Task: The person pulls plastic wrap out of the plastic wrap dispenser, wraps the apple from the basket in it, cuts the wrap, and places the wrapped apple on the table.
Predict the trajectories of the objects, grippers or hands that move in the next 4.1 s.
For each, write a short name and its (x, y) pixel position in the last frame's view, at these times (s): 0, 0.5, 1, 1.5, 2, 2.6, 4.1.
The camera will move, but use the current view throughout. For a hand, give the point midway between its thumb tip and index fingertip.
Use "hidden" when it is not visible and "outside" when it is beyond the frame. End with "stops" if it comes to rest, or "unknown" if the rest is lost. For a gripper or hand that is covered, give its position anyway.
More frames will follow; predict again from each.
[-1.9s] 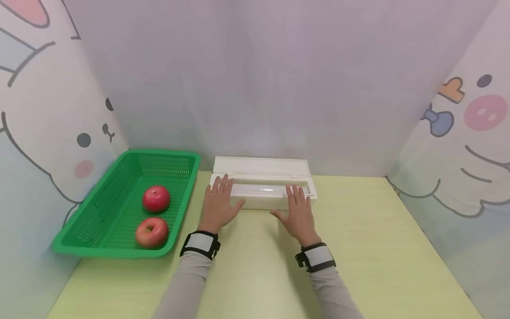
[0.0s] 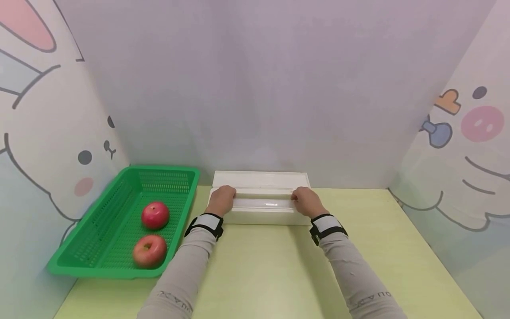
left hand: (234, 198) (231, 198) (228, 195) (226, 197) (225, 196) stops
right hand: (297, 199) (300, 198) (303, 196) (305, 199) (307, 200) (309, 200) (314, 200)

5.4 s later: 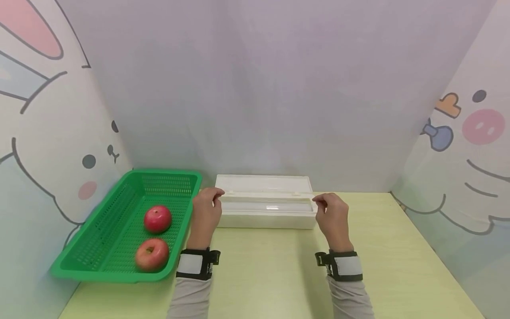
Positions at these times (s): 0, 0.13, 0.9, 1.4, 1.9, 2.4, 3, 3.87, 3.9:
left hand: (223, 194) (223, 195) (222, 192) (221, 190) (221, 189) (220, 187) (219, 185) stops
right hand: (320, 201) (321, 200) (324, 199) (326, 198) (327, 196) (328, 195) (333, 192) (338, 190) (338, 190)

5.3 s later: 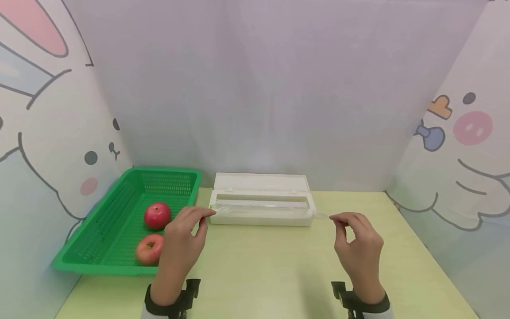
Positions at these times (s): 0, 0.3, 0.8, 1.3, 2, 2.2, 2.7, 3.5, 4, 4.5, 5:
clear plastic wrap sheet: (269, 211) (269, 211) (269, 209) (270, 211) (265, 234) (264, 241) (264, 255) stops
left hand: (213, 215) (211, 214) (211, 212) (210, 215) (213, 251) (214, 267) (215, 297) (218, 304) (222, 305) (211, 256) (175, 214)
right hand: (339, 219) (340, 217) (341, 213) (343, 217) (325, 256) (323, 269) (315, 296) (314, 299) (313, 298) (321, 218) (313, 201)

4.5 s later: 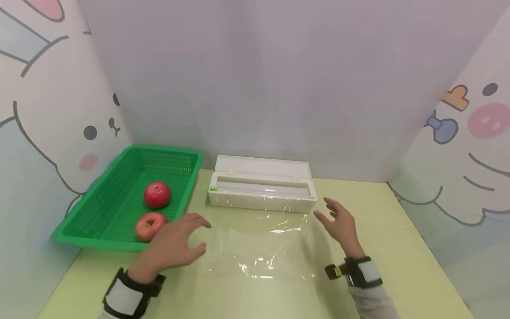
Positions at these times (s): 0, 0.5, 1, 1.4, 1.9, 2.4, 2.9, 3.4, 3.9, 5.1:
red-yellow apple: (151, 227) (151, 227) (151, 227) (151, 228) (152, 225) (154, 199) (206, 177) (254, 223) (265, 250) (262, 252)
left hand: (210, 237) (175, 193) (161, 218) (161, 220) (162, 220) (171, 191) (216, 179) (263, 224) (275, 253) (244, 260)
right hand: (321, 206) (315, 188) (315, 189) (315, 189) (316, 190) (316, 191) (316, 191) (317, 192) (316, 193) (271, 228)

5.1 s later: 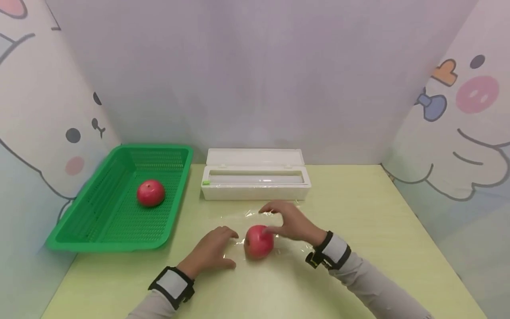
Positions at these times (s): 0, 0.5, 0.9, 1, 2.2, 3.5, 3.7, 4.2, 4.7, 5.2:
red-yellow apple: (259, 242) (259, 242) (259, 241) (259, 240) (255, 238) (254, 222) (255, 220) (254, 216) (255, 214) (255, 209)
clear plastic wrap sheet: (257, 227) (256, 226) (256, 225) (256, 224) (253, 221) (247, 213) (247, 212) (251, 210) (254, 207) (256, 206)
left hand: (241, 250) (244, 260) (245, 254) (245, 254) (247, 253) (260, 236) (261, 228) (260, 220) (261, 215) (261, 208)
right hand: (266, 218) (262, 236) (262, 234) (261, 234) (257, 238) (257, 220) (257, 217) (258, 209) (262, 215) (259, 211)

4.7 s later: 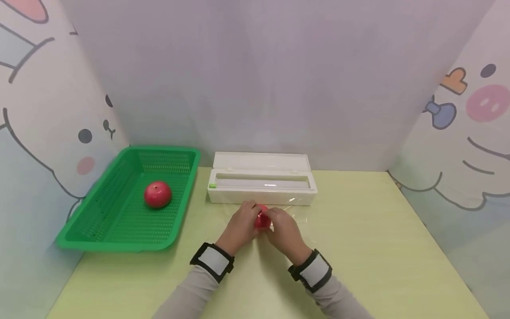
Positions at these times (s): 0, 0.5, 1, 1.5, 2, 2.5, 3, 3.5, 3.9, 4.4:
red-yellow apple: (261, 218) (261, 213) (260, 208) (259, 208) (261, 207) (262, 208) (263, 209) (263, 212) (264, 213) (258, 219)
clear plastic wrap sheet: (261, 211) (262, 210) (262, 207) (261, 205) (262, 204) (262, 204) (263, 206) (260, 209) (257, 210) (240, 212)
left hand: (267, 219) (267, 212) (264, 209) (265, 208) (267, 209) (268, 208) (266, 208) (251, 198) (225, 183) (222, 186)
right hand: (268, 219) (265, 216) (264, 211) (262, 208) (262, 209) (261, 208) (267, 208) (268, 210) (268, 211) (249, 192)

